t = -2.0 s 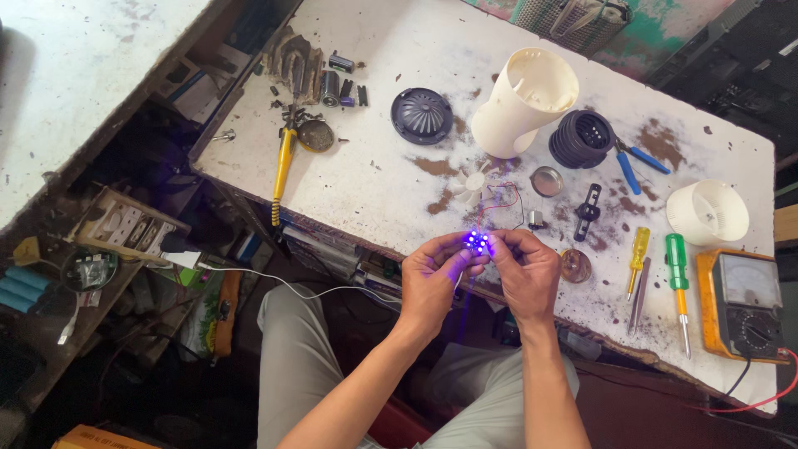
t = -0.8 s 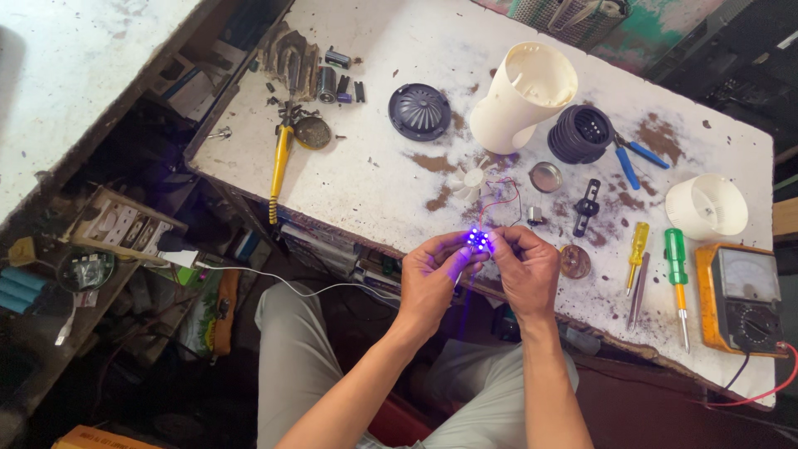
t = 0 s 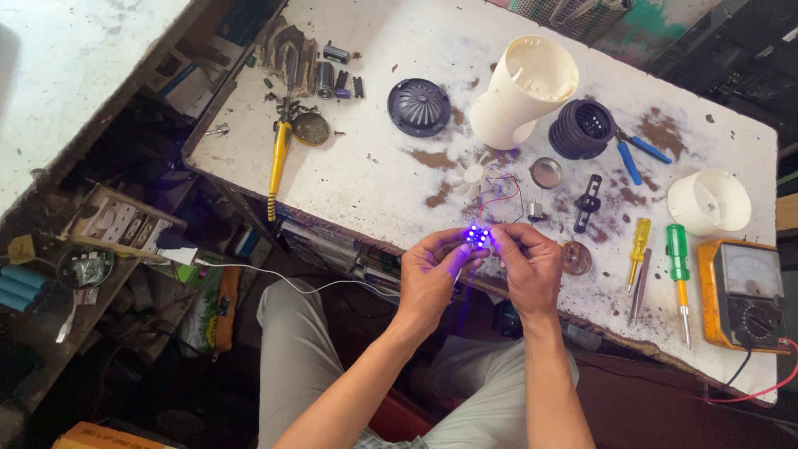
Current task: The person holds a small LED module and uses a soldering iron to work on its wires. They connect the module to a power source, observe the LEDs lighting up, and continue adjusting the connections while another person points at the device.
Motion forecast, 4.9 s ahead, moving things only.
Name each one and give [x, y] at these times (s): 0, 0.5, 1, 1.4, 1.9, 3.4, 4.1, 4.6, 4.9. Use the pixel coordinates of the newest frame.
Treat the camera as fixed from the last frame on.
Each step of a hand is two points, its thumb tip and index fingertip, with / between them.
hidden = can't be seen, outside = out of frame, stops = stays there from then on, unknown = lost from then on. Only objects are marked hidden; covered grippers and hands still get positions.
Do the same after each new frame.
right hand: [496, 234]/[491, 232] [494, 236]/[490, 231] [492, 235]/[489, 233] [492, 235]/[490, 232] [518, 235]/[514, 220] [551, 275]/[548, 261] [519, 281]/[515, 271] stops

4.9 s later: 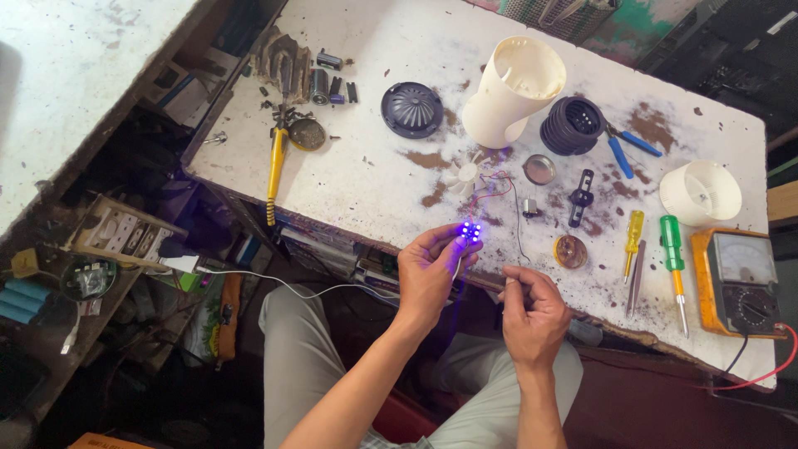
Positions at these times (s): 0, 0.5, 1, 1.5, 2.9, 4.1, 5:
right hand: [514, 279]/[508, 269] [513, 280]/[507, 269] [522, 253]/[532, 245] [523, 244]/[527, 245] [499, 261]/[503, 255] [437, 255]/[436, 241] [262, 204]/[272, 183]

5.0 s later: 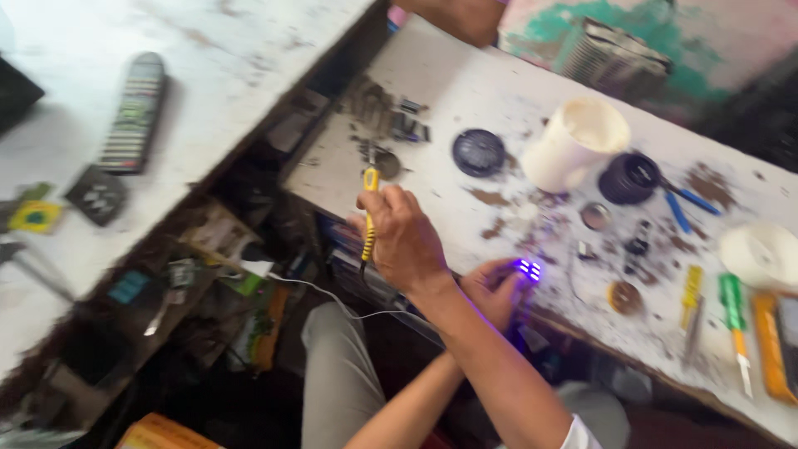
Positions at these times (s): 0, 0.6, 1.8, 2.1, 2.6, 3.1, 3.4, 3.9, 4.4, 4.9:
small purple LED module with white lead: [529, 271] [531, 282] [528, 281] [528, 283] [533, 279] [535, 287] [527, 288] [529, 291] [488, 228] [485, 227]
yellow soldering iron: [370, 193] [640, 400] [582, 380] [596, 375] [390, 182] [364, 181] stops
left hand: [522, 276]/[523, 261] [526, 285]/[527, 272] [523, 285]/[524, 272] [523, 287]/[523, 272] [526, 286]/[523, 272] [529, 294]/[521, 274] [518, 292]/[514, 276] [520, 299]/[515, 281] [474, 276]/[469, 262] [457, 251]/[457, 245]
right hand: [357, 223]/[369, 206] [626, 386]/[632, 365] [564, 369]/[572, 349] [582, 359]/[594, 340] [382, 198]/[380, 174] [391, 216]/[385, 191] [573, 285]/[572, 275] [539, 302]/[532, 296] [497, 230]/[493, 237] [500, 230]/[500, 222]

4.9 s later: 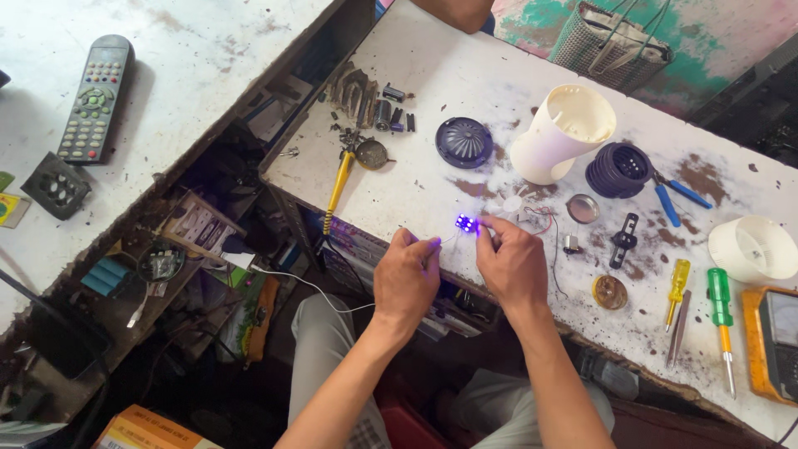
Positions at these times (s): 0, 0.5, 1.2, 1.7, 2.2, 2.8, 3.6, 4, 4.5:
small purple LED module with white lead: [466, 224] [467, 227] [467, 228] [467, 227] [479, 243] [483, 251] [468, 224] [468, 242] [471, 243]
left hand: [438, 248]/[438, 242] [434, 248]/[434, 241] [431, 246]/[428, 239] [430, 240]/[427, 235] [425, 230]/[433, 224] [429, 246]/[433, 239] [417, 256]/[427, 247] [407, 245]/[412, 233] [431, 281]/[439, 263]
right hand: [482, 228]/[483, 219] [554, 274]/[555, 264] [502, 279]/[482, 246] [489, 261]/[478, 227] [538, 293]/[533, 281] [533, 296]/[528, 281] [474, 239]/[473, 218] [477, 257]/[472, 243] [481, 256]/[477, 236]

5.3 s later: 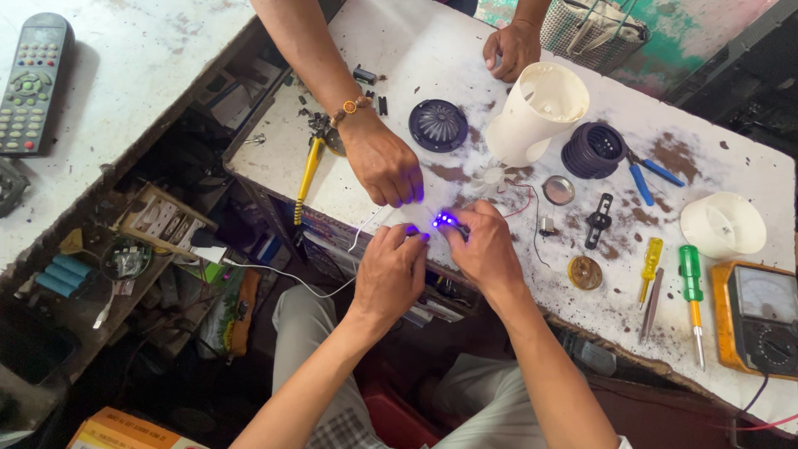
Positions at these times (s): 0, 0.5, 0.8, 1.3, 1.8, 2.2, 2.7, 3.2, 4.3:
small purple LED module with white lead: [444, 221] [447, 216] [448, 218] [448, 226] [448, 228] [451, 225] [452, 220] [459, 218] [460, 230]
left hand: [424, 250]/[426, 239] [426, 251]/[428, 241] [442, 250]/[442, 215] [446, 253]/[441, 221] [444, 253]/[438, 223] [438, 256]/[434, 222] [423, 228]/[443, 199] [430, 225]/[451, 201] [435, 241]/[449, 222]
right hand: [443, 226]/[444, 211] [468, 218]/[472, 208] [512, 231]/[512, 221] [495, 236]/[495, 225] [528, 239]/[526, 228] [501, 240]/[489, 225] [449, 227]/[459, 218] [461, 222]/[465, 210] [470, 244]/[461, 227]

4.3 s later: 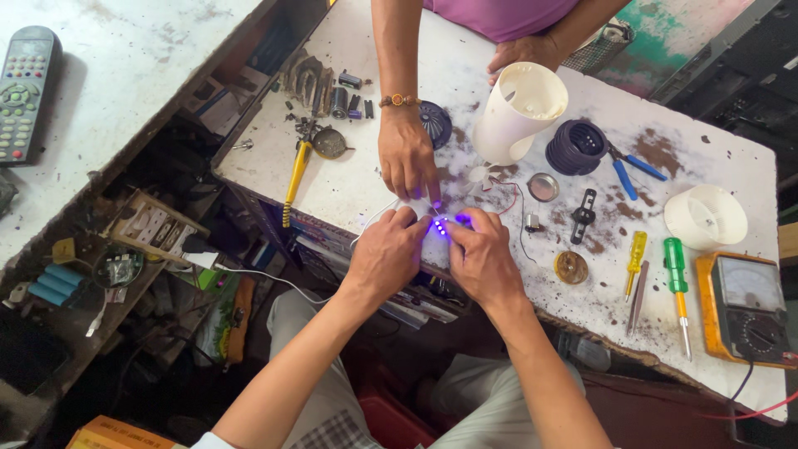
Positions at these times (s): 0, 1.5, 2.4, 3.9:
left hand: [417, 240]/[430, 220] [469, 266]/[461, 231] [444, 241]/[444, 237] [437, 231]/[441, 220]
right hand: [453, 241]/[442, 225] [474, 258]/[473, 248] [529, 264]/[535, 261] [512, 262]/[516, 241]

